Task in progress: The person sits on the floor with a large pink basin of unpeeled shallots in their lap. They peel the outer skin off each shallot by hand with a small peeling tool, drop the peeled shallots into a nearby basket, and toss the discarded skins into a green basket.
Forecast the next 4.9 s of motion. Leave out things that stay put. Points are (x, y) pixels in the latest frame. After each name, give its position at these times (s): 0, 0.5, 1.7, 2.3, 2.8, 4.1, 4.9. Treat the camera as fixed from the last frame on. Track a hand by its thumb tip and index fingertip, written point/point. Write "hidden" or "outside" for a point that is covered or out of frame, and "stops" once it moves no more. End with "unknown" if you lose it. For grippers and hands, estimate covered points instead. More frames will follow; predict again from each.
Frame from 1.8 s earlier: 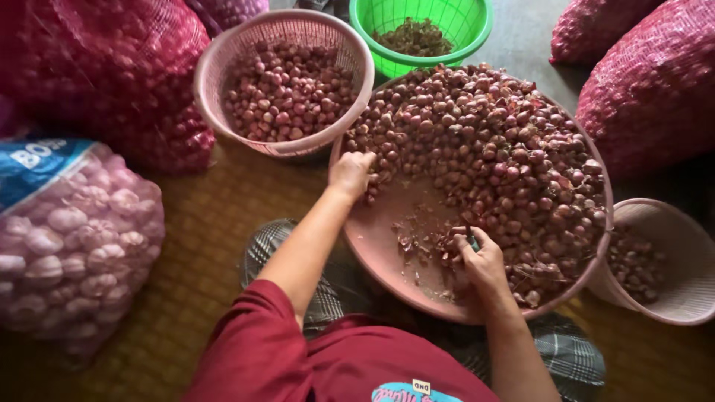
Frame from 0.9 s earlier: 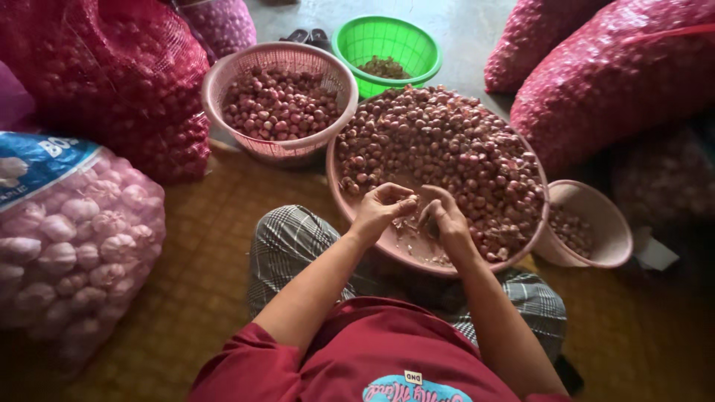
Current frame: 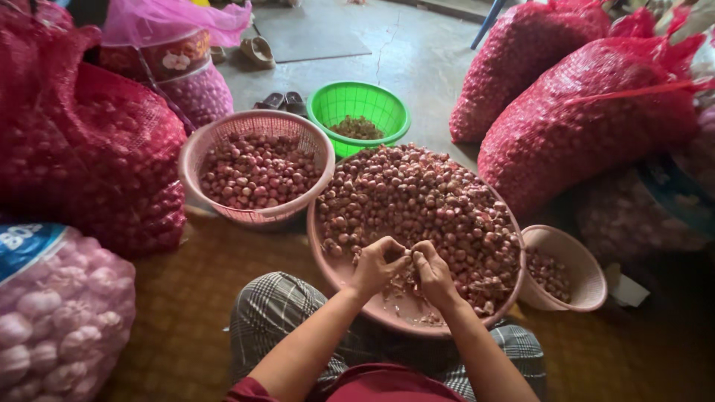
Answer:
small red shallot: (408, 254) (393, 256) hidden hidden hidden hidden hidden
small red shallot: hidden hidden (339, 232) (401, 262) (402, 263) stops
left hand: (409, 257)/(404, 251) (401, 262)/(398, 254) (349, 241)/(348, 242) (399, 266)/(404, 264) (403, 264)/(404, 261) (403, 270)/(405, 259) (402, 270)/(402, 263)
right hand: (417, 252)/(411, 254) (401, 262)/(401, 254) (408, 281)/(408, 278) (409, 255)/(406, 258) (418, 264)/(412, 255) (419, 271)/(411, 254) (420, 273)/(409, 264)

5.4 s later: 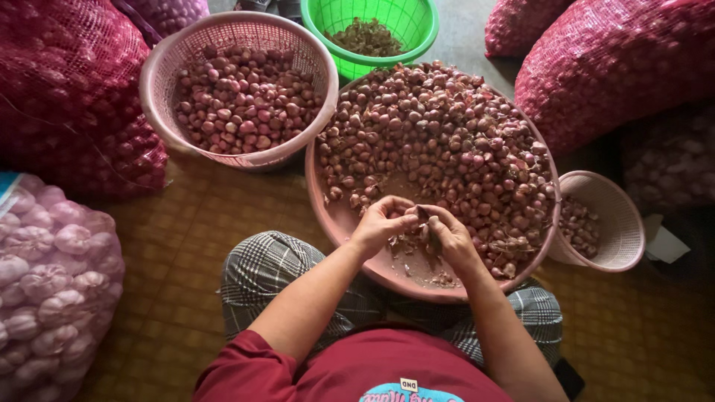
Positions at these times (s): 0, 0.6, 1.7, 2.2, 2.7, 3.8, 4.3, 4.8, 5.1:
small teal-handled peeling knife: (431, 230) (423, 231) (433, 231) (457, 214) (426, 226) hidden hidden (436, 222) (433, 225)
small red shallot: (412, 212) (407, 207) (414, 210) (380, 193) hidden hidden hidden hidden hidden
small red shallot: hidden hidden hidden hidden hidden hidden hidden (371, 191) (389, 211)
left hand: (412, 215)/(413, 205) (405, 206)/(407, 203) (409, 212)/(408, 207) (383, 191)/(384, 187) (330, 145)/(321, 128) (400, 213)/(398, 209) (412, 230)/(410, 225) (365, 204)/(370, 201) (390, 210)/(390, 208)
right hand: (433, 218)/(420, 209) (425, 219)/(415, 206) (433, 217)/(423, 209) (448, 214)/(446, 204) (420, 229)/(413, 210) (415, 224)/(409, 207) (417, 223)/(415, 220) (425, 223)/(425, 209) (416, 226)/(418, 214)

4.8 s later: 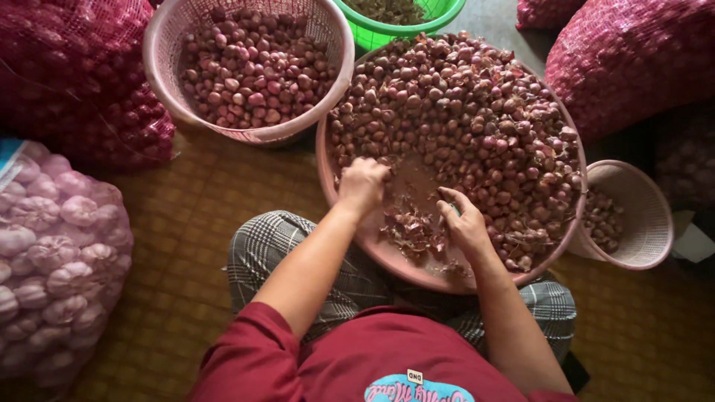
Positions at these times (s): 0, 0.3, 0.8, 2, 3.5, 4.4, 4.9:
small teal-handled peeling knife: (450, 204) (447, 207) (443, 206) (431, 218) (444, 207) hidden hidden
small red shallot: (384, 169) (401, 190) (420, 200) (420, 201) (419, 204) (412, 197) (417, 205)
left hand: (377, 182)/(383, 179) (403, 189)/(403, 188) (416, 199)/(416, 197) (418, 201)/(415, 197) (416, 205)/(414, 202) (412, 200)/(407, 197) (418, 210)/(414, 205)
right hand: (439, 205)/(439, 190) (430, 208)/(432, 195) (430, 206)/(433, 194) (431, 209)/(426, 196) (431, 209)/(429, 203) (420, 206)/(414, 199) (424, 204)/(418, 202)

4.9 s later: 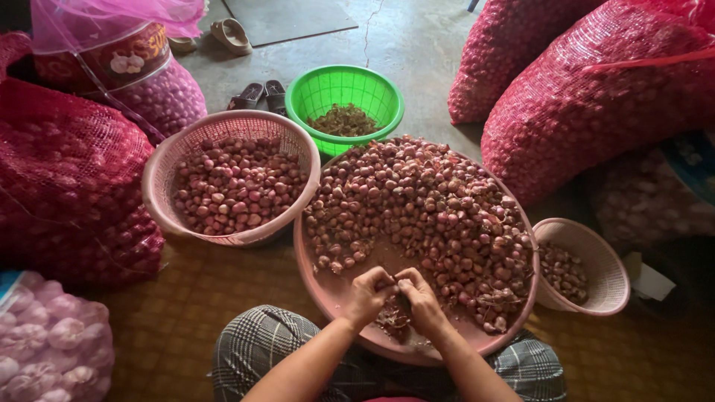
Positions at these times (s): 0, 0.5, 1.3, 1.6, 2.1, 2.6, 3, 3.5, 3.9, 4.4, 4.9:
small red shallot: hidden hidden hidden (348, 257) (389, 285) (389, 282) (391, 286) (396, 289) (394, 290) (376, 281) hidden
left hand: (396, 287)/(391, 283) (392, 283)/(394, 284) (316, 194)/(290, 165) (353, 268)/(354, 267) (390, 288)/(391, 284) (386, 281)/(385, 279) (392, 290)/(389, 285) (393, 292)/(397, 288) (389, 290)/(391, 291) (373, 274)/(374, 277) (333, 258)/(334, 251)
right hand: (400, 280)/(395, 279) (403, 282)/(405, 282) (410, 282)/(409, 273) (411, 284)/(410, 275) (395, 292)/(390, 287) (398, 289)/(391, 274) (399, 290)/(395, 285) (400, 292)/(399, 292) (398, 301)/(400, 273) (403, 295)/(401, 281) (400, 294)/(398, 287)

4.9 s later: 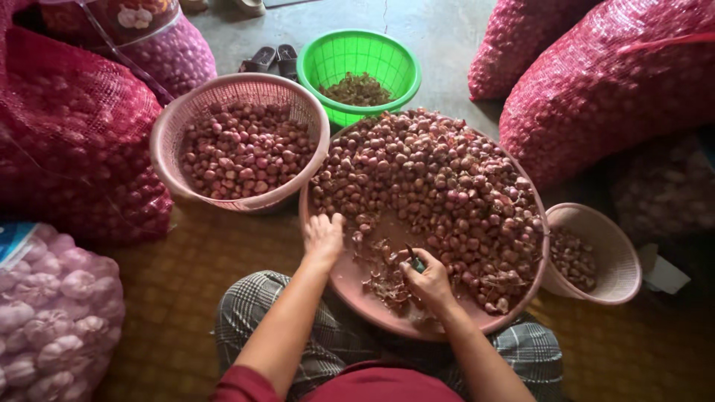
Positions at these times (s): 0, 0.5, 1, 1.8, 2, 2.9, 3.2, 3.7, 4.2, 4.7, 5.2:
small teal-handled peeling knife: (416, 261) (421, 257) (417, 275) (418, 275) (418, 275) (419, 277) (419, 277) (417, 280) hidden hidden hidden
small red shallot: (331, 221) (397, 260) (390, 253) (394, 261) (395, 257) stops
left hand: (338, 225)/(339, 219) (394, 261)/(398, 254) (388, 253)/(390, 249) (395, 260)/(395, 260) (391, 259)/(390, 253) (391, 256)/(391, 252) (389, 254)/(392, 246) (386, 254)/(388, 247) (385, 253)/(389, 248) (389, 254)/(390, 246) (388, 257)/(386, 251)
right hand: (402, 264)/(400, 257) (408, 258)/(409, 258) (415, 259)/(408, 245) (406, 266)/(402, 260) (418, 263)/(409, 250) (409, 266)/(400, 254) (419, 261)/(407, 249) (414, 265)/(404, 248) (419, 260)/(409, 247) (415, 261)/(405, 249) (411, 265)/(400, 252)

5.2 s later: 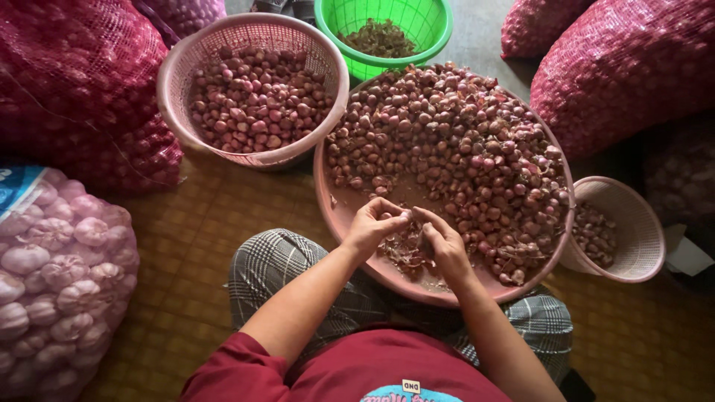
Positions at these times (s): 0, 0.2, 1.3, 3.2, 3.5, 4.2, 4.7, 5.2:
small teal-handled peeling knife: hidden hidden (436, 227) (436, 221) (434, 223) (417, 224) (422, 223) (427, 223)
small red shallot: hidden hidden hidden hidden (361, 177) (404, 208) (409, 214) (410, 220)
left hand: (402, 218)/(400, 212) (405, 219)/(401, 214) (407, 221)/(405, 207) (357, 134)/(344, 103) (365, 179)/(367, 178) (403, 209)/(403, 205) (410, 215)/(408, 213) (405, 218)/(406, 215)
right hand: (425, 227)/(415, 213) (423, 227)/(413, 214) (424, 224)/(422, 208) (423, 228)/(420, 216) (418, 230)/(416, 219) (416, 217)/(412, 200) stops

